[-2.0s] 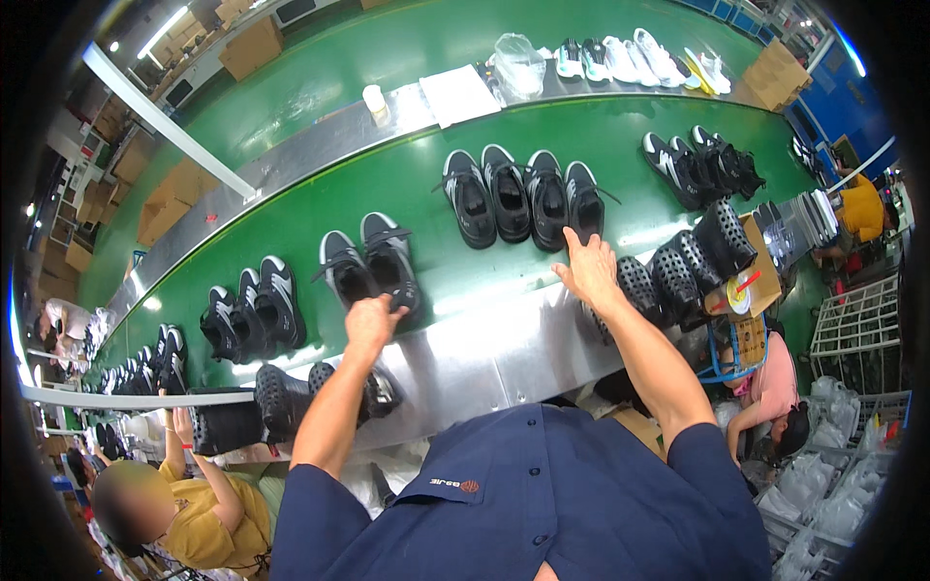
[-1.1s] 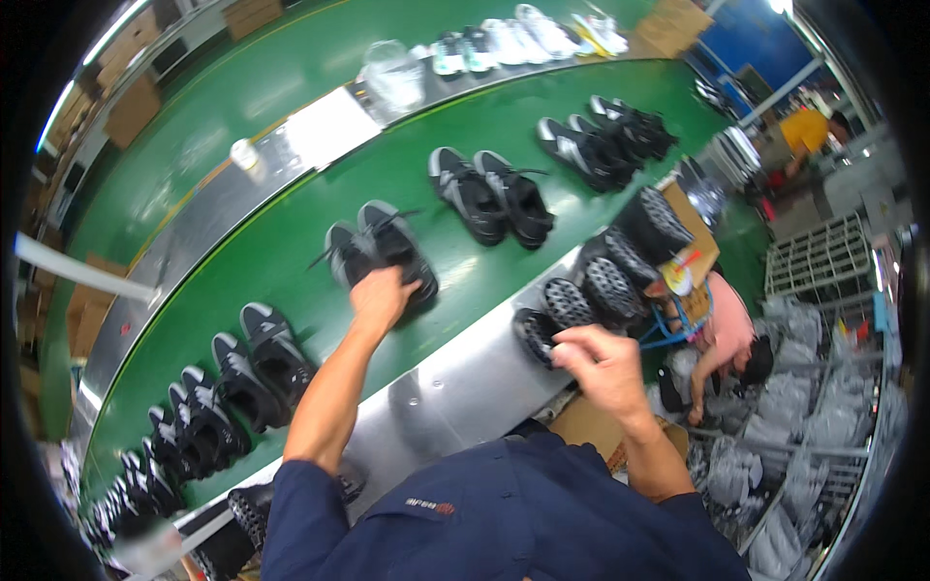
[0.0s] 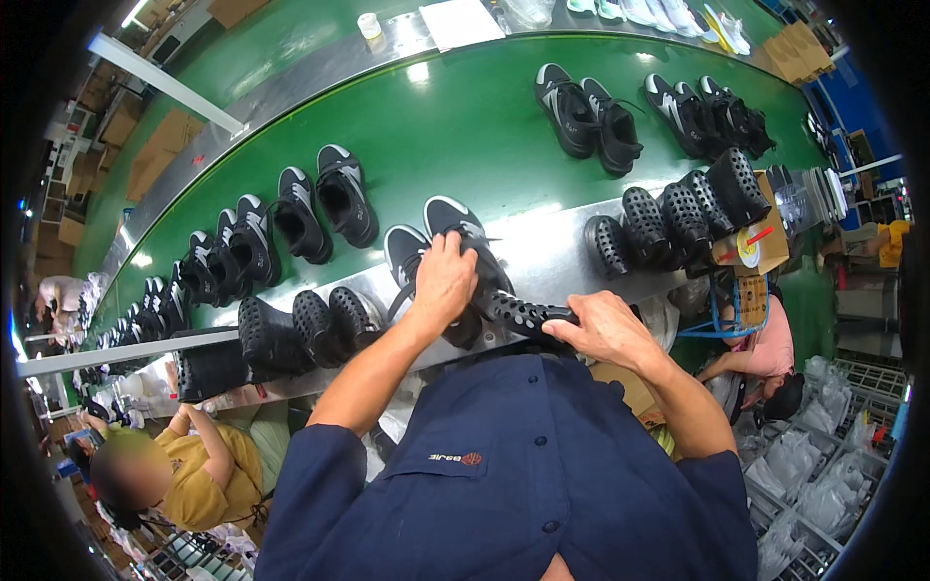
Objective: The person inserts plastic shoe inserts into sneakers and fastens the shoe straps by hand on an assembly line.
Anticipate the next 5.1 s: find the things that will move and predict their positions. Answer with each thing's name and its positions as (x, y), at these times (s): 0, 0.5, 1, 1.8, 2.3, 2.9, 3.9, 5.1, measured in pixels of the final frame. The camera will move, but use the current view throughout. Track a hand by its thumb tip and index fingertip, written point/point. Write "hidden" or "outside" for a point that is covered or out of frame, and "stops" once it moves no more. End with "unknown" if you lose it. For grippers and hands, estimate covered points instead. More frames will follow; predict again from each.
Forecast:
black and grey sneaker: (411, 269) (411, 269) (411, 269) (425, 285) (433, 276) (433, 276) (460, 248) (435, 258)
black and grey sneaker: (468, 250) (490, 235) (485, 235) (485, 261) (516, 262) (501, 259) stops
black perforated plastic shoe insert: (186, 372) (186, 372) (186, 372) (186, 372) (186, 372) (264, 369) (497, 320) hidden
left hand: (474, 279)/(468, 261) (506, 244)/(493, 239) (500, 271)/(494, 221) (451, 315)/(419, 300) (228, 372)/(221, 375) (304, 397)/(276, 409) (472, 280)/(467, 269) (456, 278)/(455, 270)
right hand: (551, 325)/(585, 322) (510, 271)/(527, 266) (517, 276)/(527, 260) (515, 272)/(519, 261) (537, 307)/(547, 297) (407, 346)/(410, 319) (526, 325)/(549, 316) (467, 287)/(479, 275)

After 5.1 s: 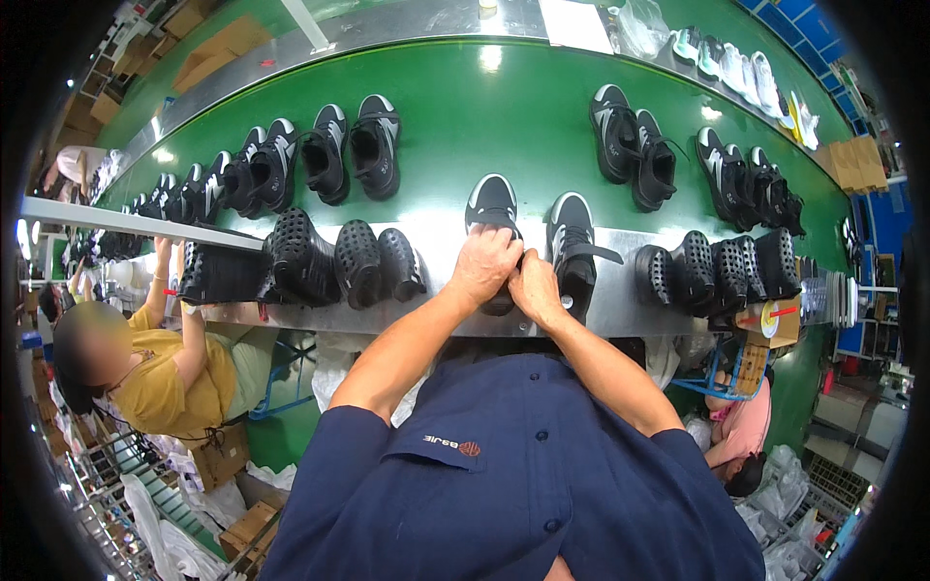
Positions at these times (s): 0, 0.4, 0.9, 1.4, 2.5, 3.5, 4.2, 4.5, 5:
black and grey sneaker: (493, 232) (496, 237) (474, 301) (459, 351) (472, 353) (466, 354) (461, 350) (459, 351) (466, 319)
left hand: (509, 257)/(512, 249) (501, 281)/(496, 261) (449, 352)/(423, 319) (425, 373)/(414, 318) (415, 369)/(428, 309) (394, 353)/(419, 290) (396, 349)/(419, 292) (395, 364)/(411, 303) (420, 361)/(402, 311)
right hand: (514, 269)/(528, 262) (519, 278)/(530, 272) (515, 327)/(505, 299) (486, 357)/(486, 345) (456, 347)/(471, 339) (458, 344)/(468, 330) (445, 341)/(455, 327) (445, 314)/(460, 304) (482, 353)/(465, 335)

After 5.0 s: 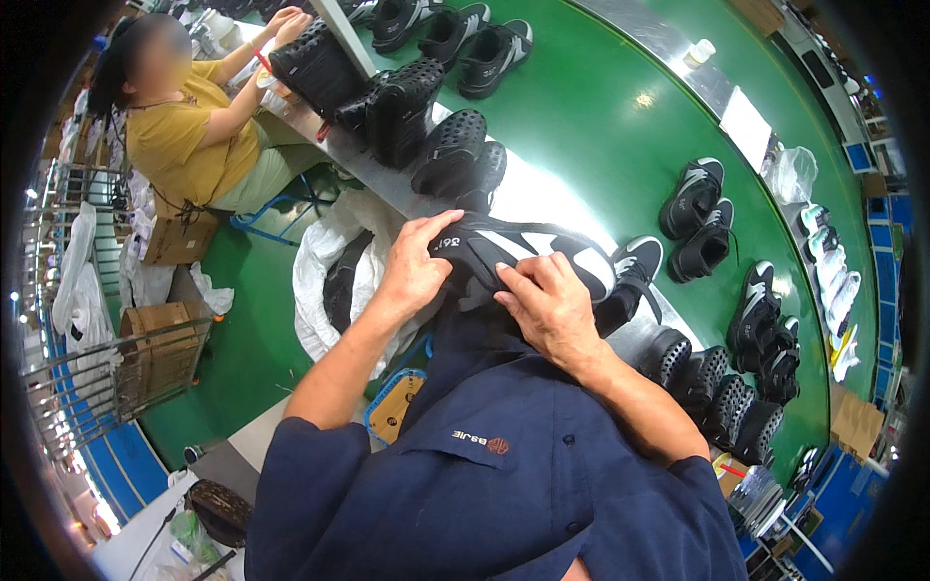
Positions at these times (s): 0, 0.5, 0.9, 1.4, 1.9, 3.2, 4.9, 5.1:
black and grey sneaker: (516, 261) (540, 218) (545, 223) (544, 219) stops
black and grey sneaker: (629, 282) (629, 282) (629, 282) (629, 282) (629, 282) (625, 283) (607, 280) (607, 281)
left hand: (439, 269)/(458, 215) (517, 273)/(495, 249) (516, 248)/(514, 228) (524, 246)/(522, 221) (530, 237)/(540, 223) (585, 306)/(575, 288) (576, 282)/(570, 285) (572, 281)/(566, 284)
right hand: (505, 301)/(506, 273) (550, 267)/(574, 245) (561, 263)/(572, 265) (554, 259)/(560, 245) (549, 256)/(565, 248) (573, 305)/(574, 317) (589, 304)/(579, 308) (584, 308)/(577, 315)

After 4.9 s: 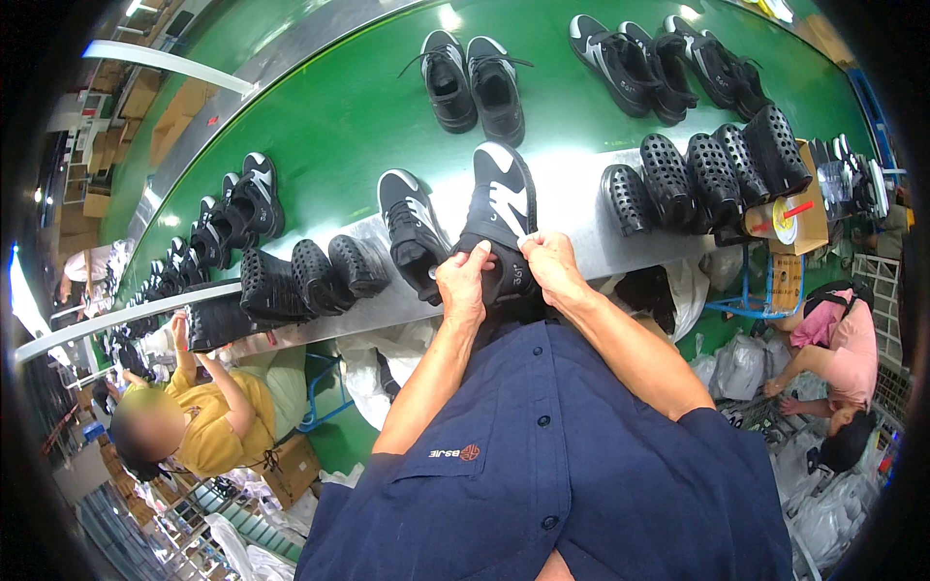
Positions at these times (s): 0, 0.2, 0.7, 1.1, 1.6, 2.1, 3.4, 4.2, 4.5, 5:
black and grey sneaker: (413, 235) (413, 235) (413, 235) (413, 235) (413, 232) (411, 236) (307, 169) (299, 180) stops
black and grey sneaker: (498, 218) (501, 217) (520, 213) (515, 213) (460, 209) (430, 198) (349, 163) (331, 162) stops
black and grey sneaker: (448, 81) (448, 81) (448, 81) (448, 81) (448, 81) (448, 81) (448, 81) (390, 97) (391, 156) (395, 237)
black and grey sneaker: (496, 92) (496, 92) (496, 92) (496, 92) (496, 92) (496, 92) (496, 92) (451, 97) (476, 168) (483, 204)
left hand: (486, 244)/(489, 249) (484, 246)/(486, 252) (503, 246)/(495, 240) (504, 260)/(499, 250) (455, 295)/(455, 282) (465, 287)/(459, 286) (345, 197)/(340, 188) (461, 162)/(463, 137) (481, 209)/(471, 199) (496, 281)/(490, 267)
right hand: (518, 242)/(516, 254) (519, 250)/(523, 258) (536, 256)/(549, 238) (539, 250)/(550, 239) (490, 235)/(495, 221) (435, 249)/(437, 245) (561, 200)/(561, 193) (574, 239)/(573, 237) (534, 189)/(544, 177) (507, 211)/(504, 202)

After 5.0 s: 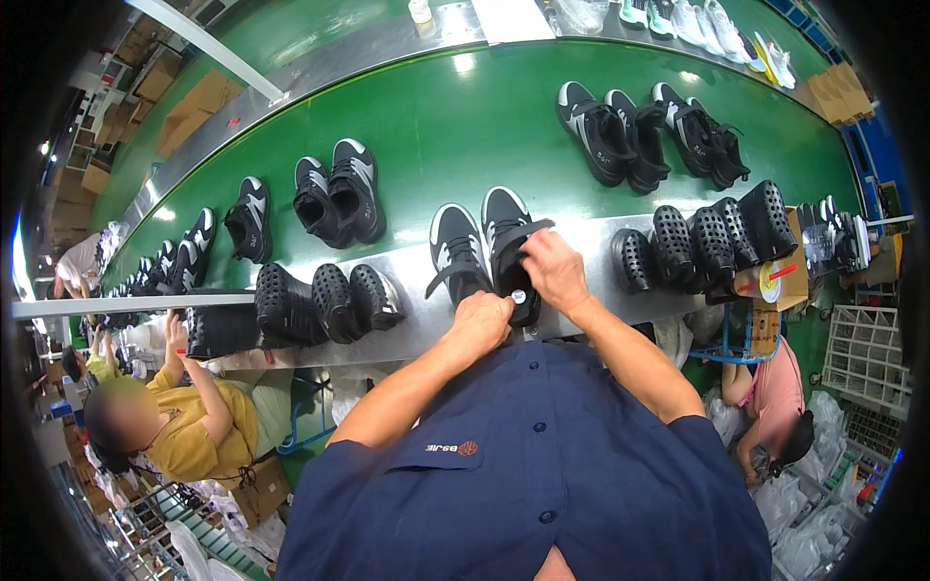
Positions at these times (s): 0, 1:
black and grey sneaker: (510, 254) (517, 272)
left hand: (507, 326)/(501, 312) (509, 214)/(505, 223)
right hand: (526, 262)/(525, 253) (517, 243)/(531, 236)

